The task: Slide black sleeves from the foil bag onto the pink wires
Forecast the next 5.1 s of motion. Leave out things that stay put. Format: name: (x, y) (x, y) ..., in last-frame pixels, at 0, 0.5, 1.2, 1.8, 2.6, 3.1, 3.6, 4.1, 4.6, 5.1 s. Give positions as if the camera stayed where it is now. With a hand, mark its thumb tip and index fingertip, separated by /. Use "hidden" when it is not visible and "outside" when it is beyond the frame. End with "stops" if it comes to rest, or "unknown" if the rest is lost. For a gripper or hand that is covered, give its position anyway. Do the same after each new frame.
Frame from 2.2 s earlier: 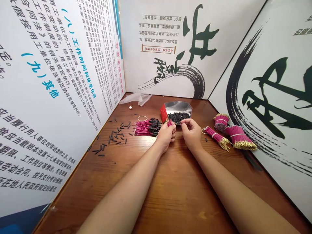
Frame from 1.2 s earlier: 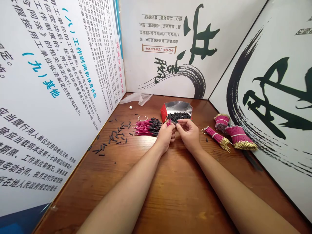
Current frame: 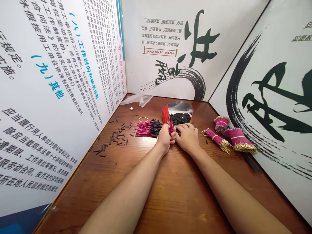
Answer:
left hand: (171, 126)/(175, 129) (174, 128)/(174, 129) (176, 126)/(174, 128) (177, 128)/(173, 130) (174, 127)/(174, 131) (174, 127)/(174, 131) (177, 128)/(174, 130) (178, 127)/(173, 127) (180, 127)/(174, 127) (181, 125)/(175, 128)
right hand: (176, 131)/(174, 127) (175, 131)/(174, 129) (177, 130)/(174, 128) (178, 131)/(175, 128) (176, 131)/(173, 126) (177, 131)/(173, 128) (180, 129)/(176, 122) (181, 124)/(180, 121) stops

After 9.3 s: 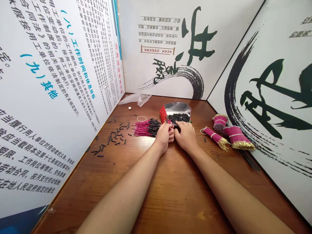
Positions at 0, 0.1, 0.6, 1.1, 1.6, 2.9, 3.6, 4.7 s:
right hand: (176, 129)/(174, 122) (176, 129)/(174, 123) (177, 128)/(175, 121) (180, 124)/(175, 121) (178, 125)/(173, 124) (176, 125)/(174, 126) (177, 124)/(175, 126) (181, 121)/(182, 119)

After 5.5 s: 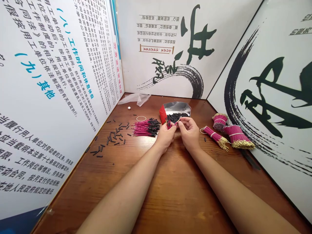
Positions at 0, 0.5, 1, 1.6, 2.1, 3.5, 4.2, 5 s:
right hand: (178, 122)/(180, 120) (175, 123)/(177, 122) (176, 124)/(175, 123) (174, 130)/(173, 126) (175, 129)/(176, 122) (175, 129)/(175, 120) (176, 128)/(176, 118) (184, 120)/(180, 117)

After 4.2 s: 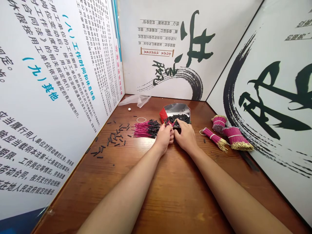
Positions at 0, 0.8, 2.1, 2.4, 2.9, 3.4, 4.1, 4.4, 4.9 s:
right hand: (176, 129)/(176, 119) (183, 121)/(180, 118) (185, 120)/(184, 119) (182, 122)/(182, 120) (177, 123)/(180, 120) (181, 123)/(181, 117) (175, 131)/(174, 125) (175, 131)/(174, 126) (178, 128)/(175, 122)

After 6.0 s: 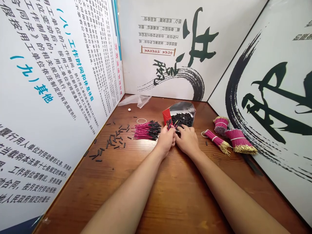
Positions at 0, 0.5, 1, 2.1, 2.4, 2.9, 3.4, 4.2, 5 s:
bunch of pink wires: (170, 126) (170, 126) (170, 126) (171, 127) (170, 127) (171, 127) (170, 127) (162, 125) (166, 126)
left hand: (177, 129)/(172, 130) (177, 129)/(171, 129) (177, 129)/(172, 129) (177, 130)/(172, 130) (177, 130)/(172, 130) (179, 128)/(172, 130) (178, 129)/(171, 130) (170, 123)/(163, 129) (176, 124)/(169, 128)
right hand: (175, 133)/(176, 128) (177, 131)/(176, 124) (175, 133)/(173, 129) (175, 132)/(175, 127) (176, 133)/(173, 129) (176, 132)/(173, 129) (177, 130)/(176, 123) (171, 135)/(165, 128) (177, 132)/(168, 125)

